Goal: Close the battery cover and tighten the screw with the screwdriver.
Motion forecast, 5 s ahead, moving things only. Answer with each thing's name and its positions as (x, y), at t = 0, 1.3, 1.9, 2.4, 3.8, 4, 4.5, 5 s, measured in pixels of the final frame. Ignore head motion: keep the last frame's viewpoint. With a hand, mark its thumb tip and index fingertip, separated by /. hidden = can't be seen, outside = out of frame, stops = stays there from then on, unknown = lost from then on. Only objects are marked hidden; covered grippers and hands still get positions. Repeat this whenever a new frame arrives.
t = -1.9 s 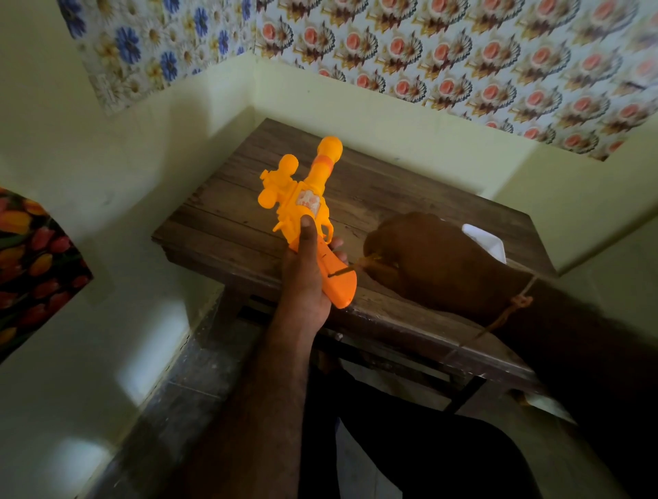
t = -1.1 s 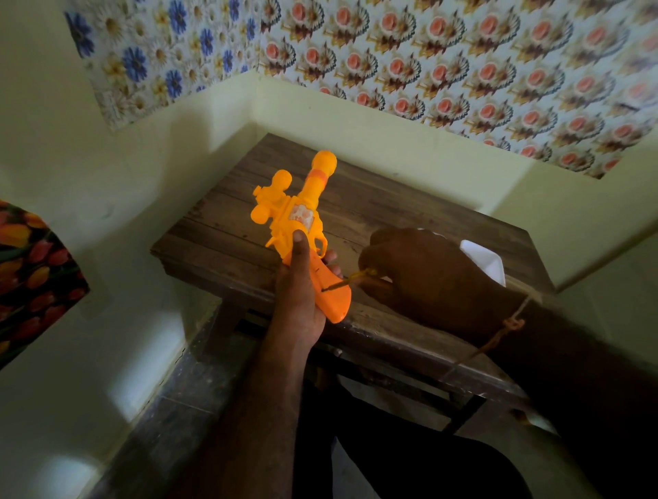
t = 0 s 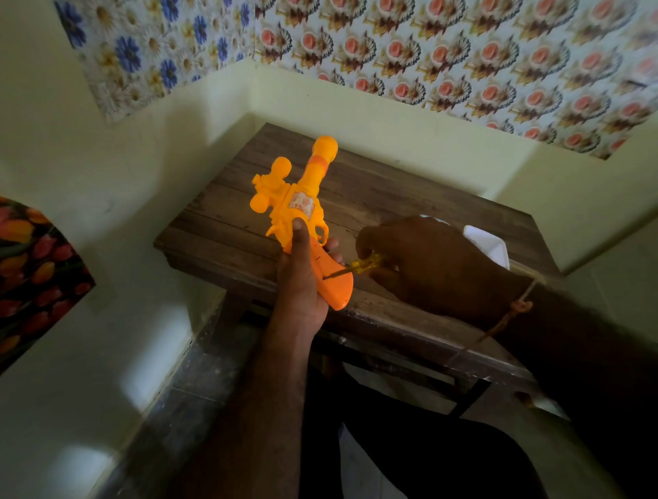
yellow screwdriver: (359, 266) (358, 266) (357, 265) (354, 270) (361, 272) (356, 273) (358, 269) (397, 256)
left hand: (308, 220)/(321, 225) (301, 223)/(319, 222) (301, 227)/(315, 225) (300, 220)/(319, 226) (291, 218)/(314, 227) (295, 218)/(318, 230) (291, 219)/(310, 226) (282, 220)/(315, 227)
right hand: (358, 264)/(363, 258) (342, 267)/(346, 247) (356, 268)/(358, 261) (353, 259)/(372, 260) (353, 272)/(360, 258) (339, 263)/(368, 256) (344, 268)/(367, 254) (356, 273)/(357, 255)

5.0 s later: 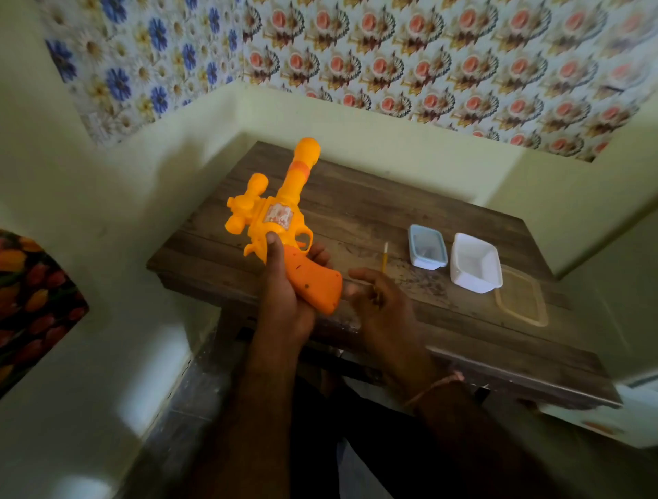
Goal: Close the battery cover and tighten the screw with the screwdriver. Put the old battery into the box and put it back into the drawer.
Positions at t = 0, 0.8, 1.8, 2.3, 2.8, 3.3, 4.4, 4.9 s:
orange toy gun: (279, 227) (265, 230) (257, 237) stops
yellow screwdriver: (383, 270) (338, 249) (390, 248) (392, 247) (386, 241) stops
white plastic container: (476, 262) (476, 262) (476, 262) (476, 262) (476, 262) (477, 263) (396, 286) (395, 290)
translucent beige lid: (521, 295) (521, 295) (521, 295) (521, 295) (521, 295) (521, 295) (535, 283) (431, 279)
left hand: (272, 238)/(306, 242) (267, 238)/(281, 246) (322, 249)/(316, 232) (357, 239)/(354, 223) (361, 239)/(358, 224) (426, 255)/(428, 242) (392, 280)/(399, 262) (439, 328)/(414, 280)
right hand: (347, 287)/(347, 269) (305, 290)/(316, 258) (381, 293)/(377, 245) (389, 265)/(385, 260) (395, 263)/(398, 244) (482, 291)/(488, 280) (515, 292)/(522, 294) (477, 299)/(453, 287)

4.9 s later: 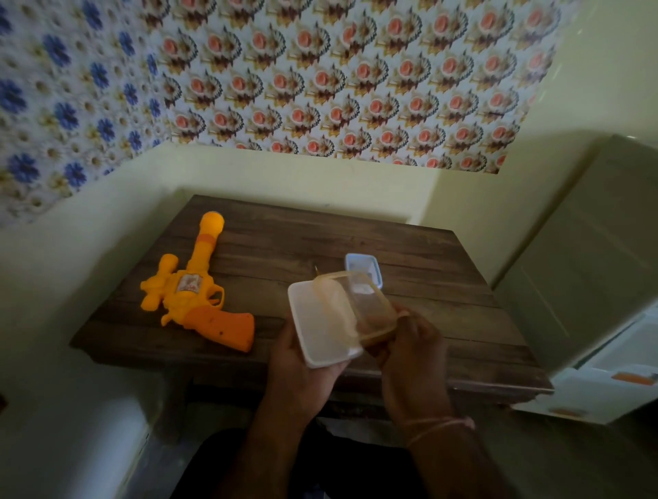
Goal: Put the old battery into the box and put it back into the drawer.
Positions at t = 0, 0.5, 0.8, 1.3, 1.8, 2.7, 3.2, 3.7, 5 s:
white plastic container: (323, 323) (335, 322) (336, 326) (334, 326) (331, 325) (327, 319) (341, 331) (341, 339) (445, 290)
translucent beige lid: (356, 307) (341, 318) (337, 321) (336, 321) (334, 321) (326, 316) (341, 329) (340, 337) (446, 288)
left hand: (364, 353)/(340, 310) (309, 315)/(341, 306) (314, 316)/(342, 309) (311, 314)/(336, 307) (308, 312)/(329, 305) (301, 310)/(334, 307) (321, 306)/(338, 306) (307, 298)/(327, 314) (333, 278)/(322, 265)
right hand: (397, 318)/(374, 311) (378, 323)/(375, 314) (362, 325)/(367, 322) (366, 322)/(359, 310) (371, 323)/(367, 300) (296, 336)/(338, 289) (369, 294)/(350, 303) (373, 299)/(352, 317) (456, 285)/(459, 294)

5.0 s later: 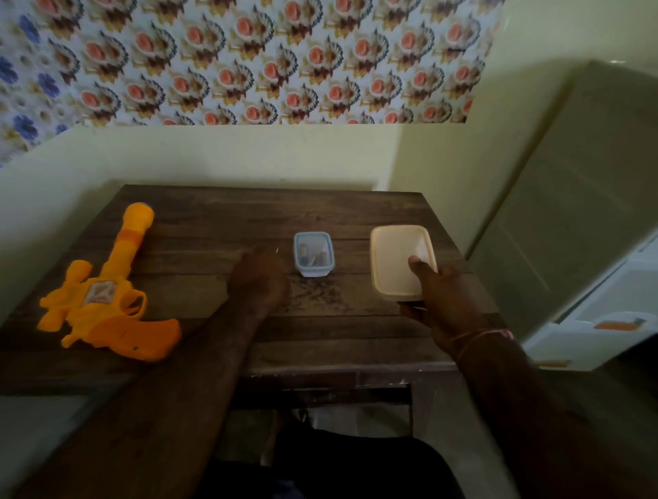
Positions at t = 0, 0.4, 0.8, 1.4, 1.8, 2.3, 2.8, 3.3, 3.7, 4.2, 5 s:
yellow screwdriver: hidden (290, 238) (279, 241) (217, 251) (232, 215) (245, 108) outside outside outside outside outside
small blue lidded box: (314, 253) (314, 253) (305, 258) (263, 272) (268, 234) (278, 134) outside outside outside outside outside
white plastic container: (403, 263) (371, 243) (364, 247) (357, 275) (348, 236) (345, 166) outside outside outside outside outside
translucent beige lid: (403, 260) (377, 237) (370, 241) (360, 268) (348, 233) (344, 162) outside outside outside outside outside
left hand: (279, 264)/(267, 250) (305, 240)/(290, 247) (294, 250)/(287, 252) (242, 262)/(252, 265) (253, 225)/(260, 233) (269, 126)/(280, 150) outside outside outside outside outside
right hand: (412, 256)/(418, 266) (380, 242)/(375, 246) (371, 248)/(365, 253) (373, 267)/(370, 273) (362, 230)/(364, 240) (364, 161)/(362, 169) outside outside outside outside outside

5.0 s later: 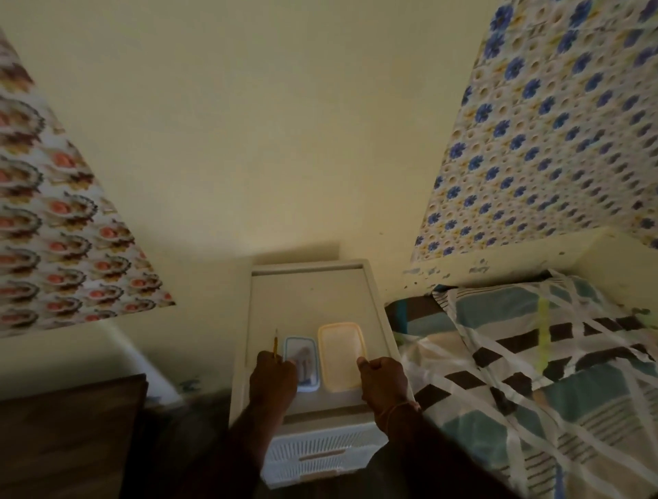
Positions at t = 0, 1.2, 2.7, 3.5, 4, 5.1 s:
yellow screwdriver: (276, 348) (277, 351) (280, 380) stops
white drawer flap with orange handle: (324, 447) (324, 447) (324, 447) (324, 447) (327, 443) (323, 461)
left hand: (287, 361)/(282, 364) (276, 373)/(277, 375) outside outside/(289, 491) outside/(287, 479) (292, 491)/(277, 434)
right hand: (356, 356)/(359, 369) (364, 357)/(365, 370) outside/(361, 475) outside/(327, 467) (322, 498)/(317, 463) (331, 493)/(344, 452)

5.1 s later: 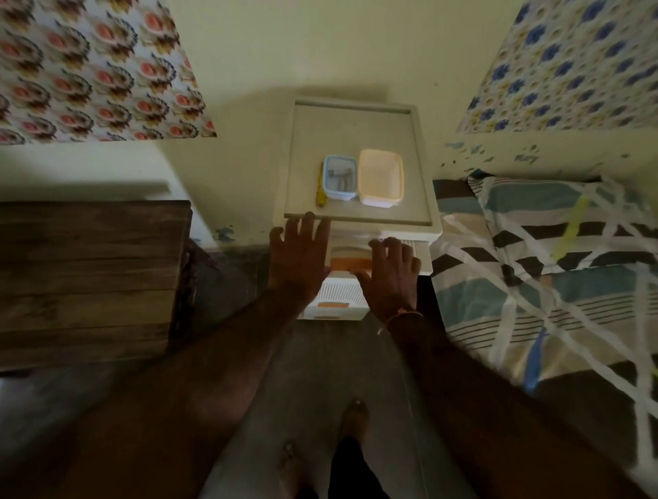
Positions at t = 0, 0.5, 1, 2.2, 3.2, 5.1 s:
yellow screwdriver: (321, 187) (321, 187) hidden (324, 156) (277, 301) hidden
small blue lidded box: (340, 177) (340, 177) (340, 177) (340, 172) (306, 307) (330, 262)
white plastic container: (380, 179) (380, 179) (379, 180) (377, 181) (370, 297) (359, 265)
translucent beige lid: (381, 175) (381, 175) (379, 177) (378, 178) (370, 295) (359, 262)
left hand: (324, 269)/(316, 224) (335, 259)/(310, 212) (326, 199)/(317, 173) (342, 157)/(311, 170) (295, 309)/(294, 320) (308, 261)/(310, 256)
right hand: (356, 275)/(372, 248) (359, 256)/(389, 226) (382, 180)/(386, 196) (382, 183)/(390, 196) (394, 304)/(392, 305) (372, 271)/(379, 259)

